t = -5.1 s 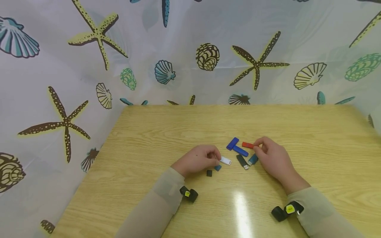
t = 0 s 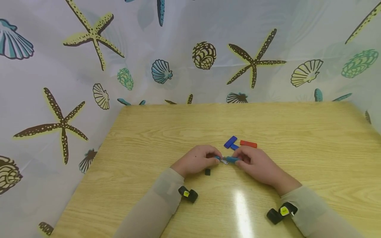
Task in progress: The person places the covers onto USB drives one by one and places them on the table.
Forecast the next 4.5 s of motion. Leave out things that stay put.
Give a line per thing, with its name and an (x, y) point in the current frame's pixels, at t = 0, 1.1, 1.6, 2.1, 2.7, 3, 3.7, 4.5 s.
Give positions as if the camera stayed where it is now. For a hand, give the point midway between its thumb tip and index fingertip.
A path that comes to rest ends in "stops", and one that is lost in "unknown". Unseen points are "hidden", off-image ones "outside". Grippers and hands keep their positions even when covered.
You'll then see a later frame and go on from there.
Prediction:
teal USB drive: (232, 159) (230, 163) (229, 161) (230, 164) (237, 155) (239, 150) (230, 151) (230, 151)
teal USB cap: (217, 157) (225, 163) (223, 160) (225, 165) (231, 157) (231, 151) (223, 150) (223, 150)
black USB cap: (207, 172) (207, 172) (207, 172) (207, 172) (207, 172) (209, 170) (212, 166) (216, 161)
left hand: (221, 158) (225, 160) (225, 156) (226, 162) (219, 160) (215, 170) (214, 165) (219, 161)
right hand: (233, 158) (229, 161) (231, 158) (230, 161) (238, 149) (243, 144) (242, 147) (239, 150)

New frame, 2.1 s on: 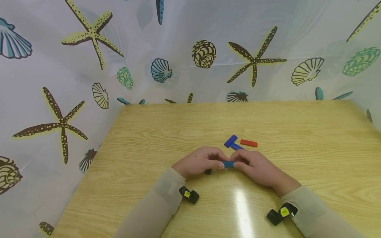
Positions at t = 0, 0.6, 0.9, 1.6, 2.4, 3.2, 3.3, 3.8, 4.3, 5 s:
teal USB drive: (230, 164) (237, 155) (239, 150) (230, 150) stops
teal USB cap: (225, 164) (231, 156) (231, 150) (224, 149) stops
black USB drive: (241, 161) (241, 161) (241, 161) (241, 161) (241, 161) (240, 160) (241, 161) (250, 155) (243, 156) (233, 158)
black USB cap: (208, 172) (208, 172) (209, 170) (212, 166) (216, 160) (216, 159) stops
left hand: (226, 162) (219, 159) (215, 169) (214, 165) (219, 160) stops
right hand: (231, 161) (238, 148) (243, 143) (242, 146) (239, 150) (238, 155) (239, 156) (239, 154) (240, 149) (233, 153)

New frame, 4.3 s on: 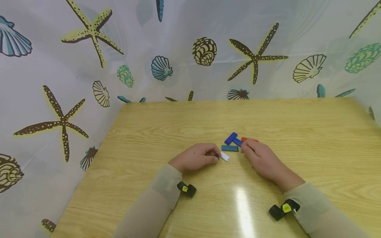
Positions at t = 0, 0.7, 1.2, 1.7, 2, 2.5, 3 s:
black USB drive: (244, 154) (234, 156) (226, 156) (226, 158) (227, 160) (229, 155) (240, 151)
black USB cap: (216, 156) (218, 156) (218, 154) (222, 157) (223, 158) (224, 155) (236, 151)
right hand: (241, 147) (233, 151) (228, 151) (226, 154) (226, 156) (230, 151) (241, 147)

